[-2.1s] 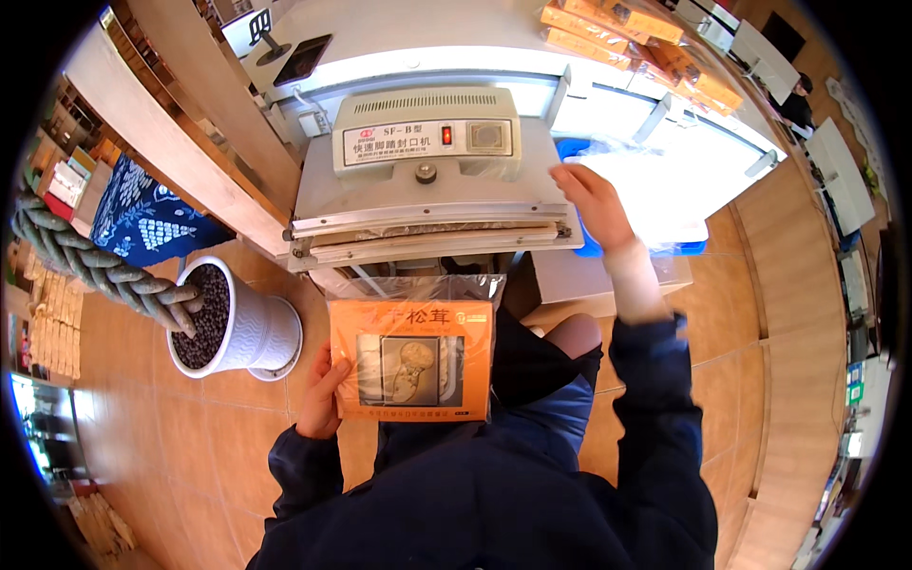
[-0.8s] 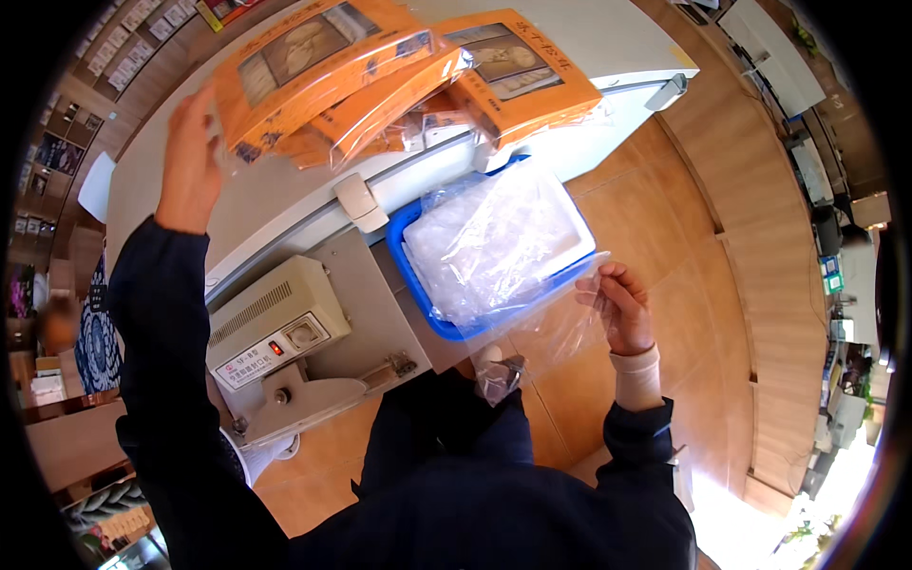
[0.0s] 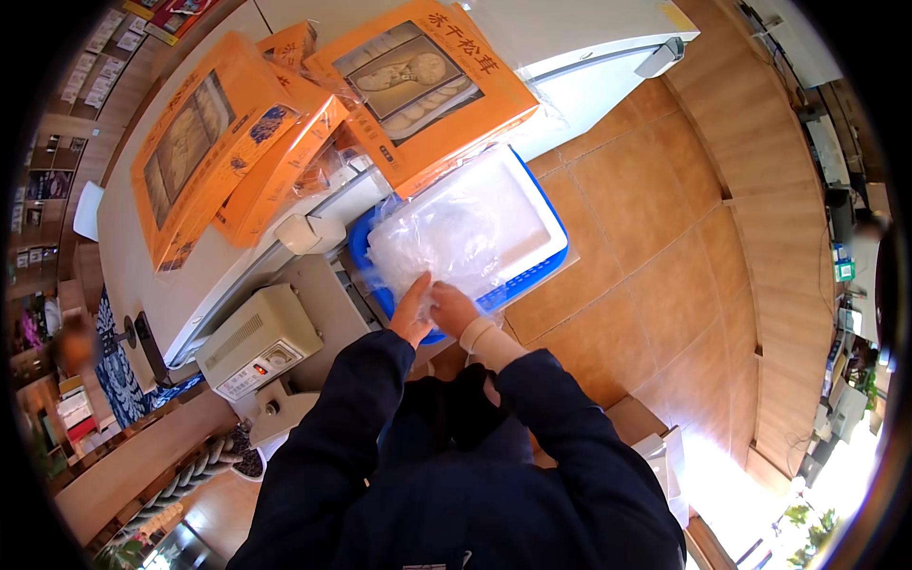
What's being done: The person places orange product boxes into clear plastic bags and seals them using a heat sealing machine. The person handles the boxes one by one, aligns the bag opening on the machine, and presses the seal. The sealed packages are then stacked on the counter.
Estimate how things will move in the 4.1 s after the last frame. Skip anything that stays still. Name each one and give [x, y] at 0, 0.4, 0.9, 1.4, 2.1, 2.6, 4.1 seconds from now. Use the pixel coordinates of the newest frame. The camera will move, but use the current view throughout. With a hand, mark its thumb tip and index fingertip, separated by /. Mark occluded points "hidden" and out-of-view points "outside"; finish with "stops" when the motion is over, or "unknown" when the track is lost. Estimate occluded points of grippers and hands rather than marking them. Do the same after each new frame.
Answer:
bunch of clear plastic scraps: [435, 249] [426, 255] [391, 284] [485, 362] [559, 420] [624, 468] [800, 107]
left hand: [434, 306]/[431, 279] [409, 282]/[414, 275] [405, 303]/[397, 289] [494, 406]/[501, 383] [436, 307]/[426, 306] [601, 459]/[627, 434] [811, 116]/[799, 101]
right hand: [431, 309]/[425, 293] [480, 236]/[483, 210] [429, 335]/[412, 317] [477, 403]/[479, 360] unknown

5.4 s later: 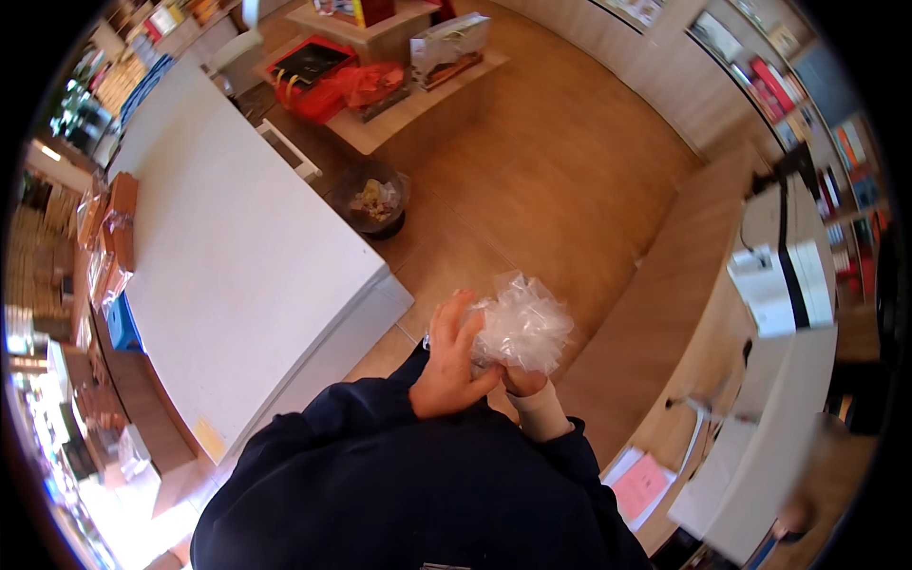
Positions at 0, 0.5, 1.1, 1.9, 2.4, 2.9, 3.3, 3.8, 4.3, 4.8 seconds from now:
bunch of clear plastic scraps: [519, 326] [454, 167] [362, 203] [376, 224] [362, 201] hidden hidden hidden hidden hidden
left hand: [497, 366]/[485, 314] [336, 202]/[310, 184] [327, 236]/[323, 224] [338, 240]/[336, 238] [346, 225]/[342, 220] [343, 212]/[339, 208] [321, 461]/[300, 430] [327, 560]/[306, 545] outside [207, 569]/[209, 568]
right hand: [491, 336]/[505, 300] [447, 176]/[448, 171] [371, 198]/[361, 188] [387, 234]/[383, 231] [395, 195]/[384, 194] [319, 169]/[306, 174] [353, 481]/[329, 493] outside outside outside

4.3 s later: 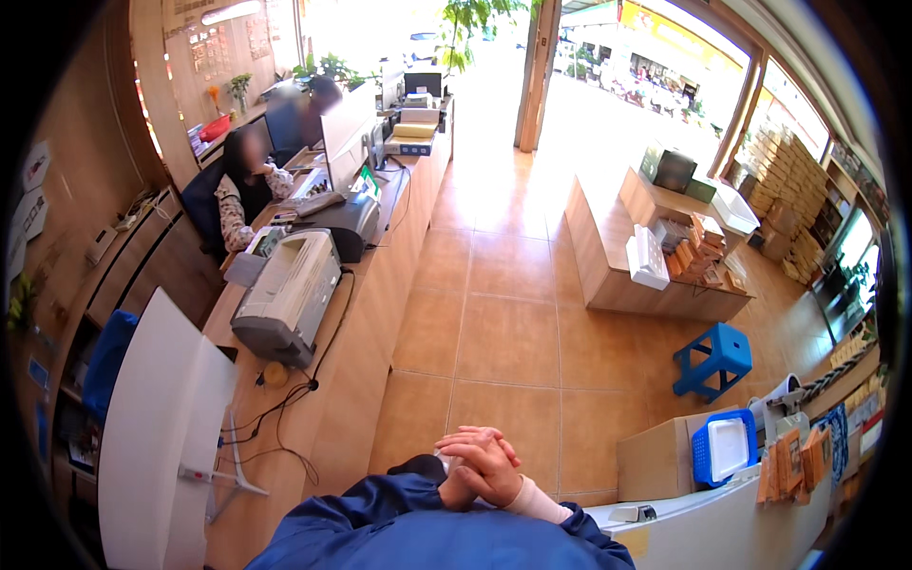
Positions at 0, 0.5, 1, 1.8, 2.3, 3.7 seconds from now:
left hand: [468, 441]/[495, 434] [569, 338]/[561, 324] [611, 282]/[609, 277] [700, 319]/[697, 335] [730, 326]/[726, 337] [766, 331]/[764, 336]
right hand: [460, 470]/[445, 450] [537, 344]/[536, 324] [602, 275]/[602, 261] [700, 292]/[707, 291] [736, 326]/[741, 327] [781, 354]/[782, 356]

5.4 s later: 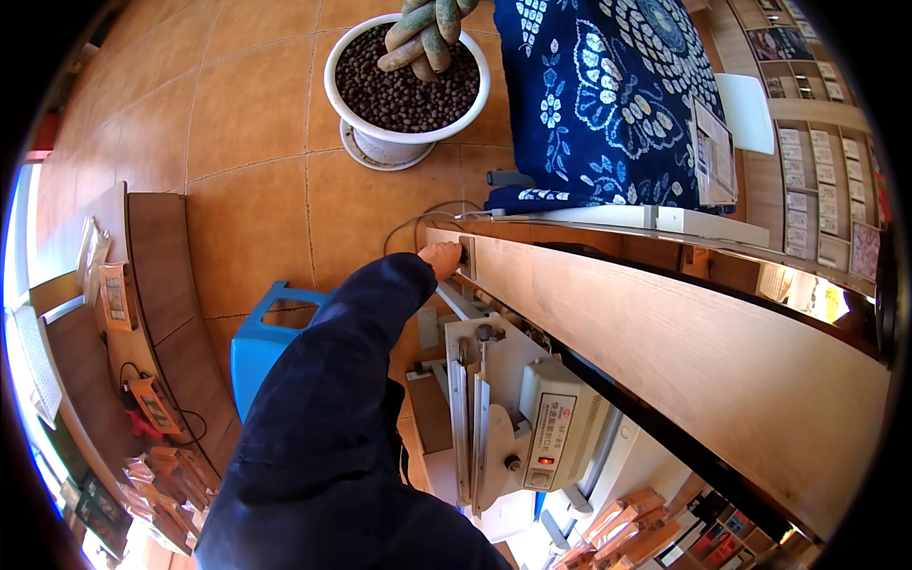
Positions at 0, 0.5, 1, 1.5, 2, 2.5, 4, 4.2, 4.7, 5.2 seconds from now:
left hand: [456, 262]/[453, 252] [458, 267]/[451, 256] [452, 261]/[449, 252] [434, 269]/[432, 257] [378, 281]/[376, 270] [451, 267]/[447, 247] [459, 264]/[453, 254] stops

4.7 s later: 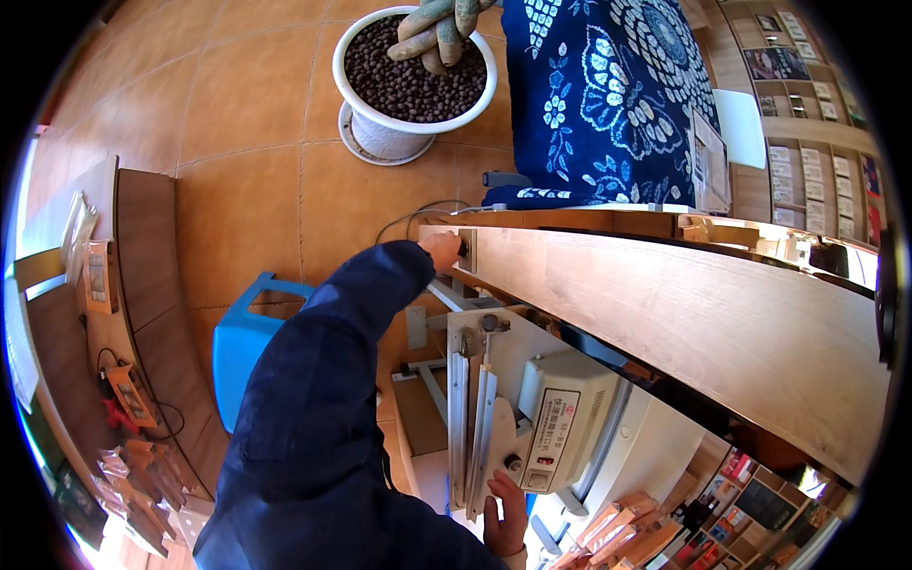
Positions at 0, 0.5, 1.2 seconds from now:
black power plug: [462, 248] [458, 246] [390, 254]
left hand: [454, 254]/[450, 246] [456, 258]/[449, 245] [391, 267]/[389, 253]

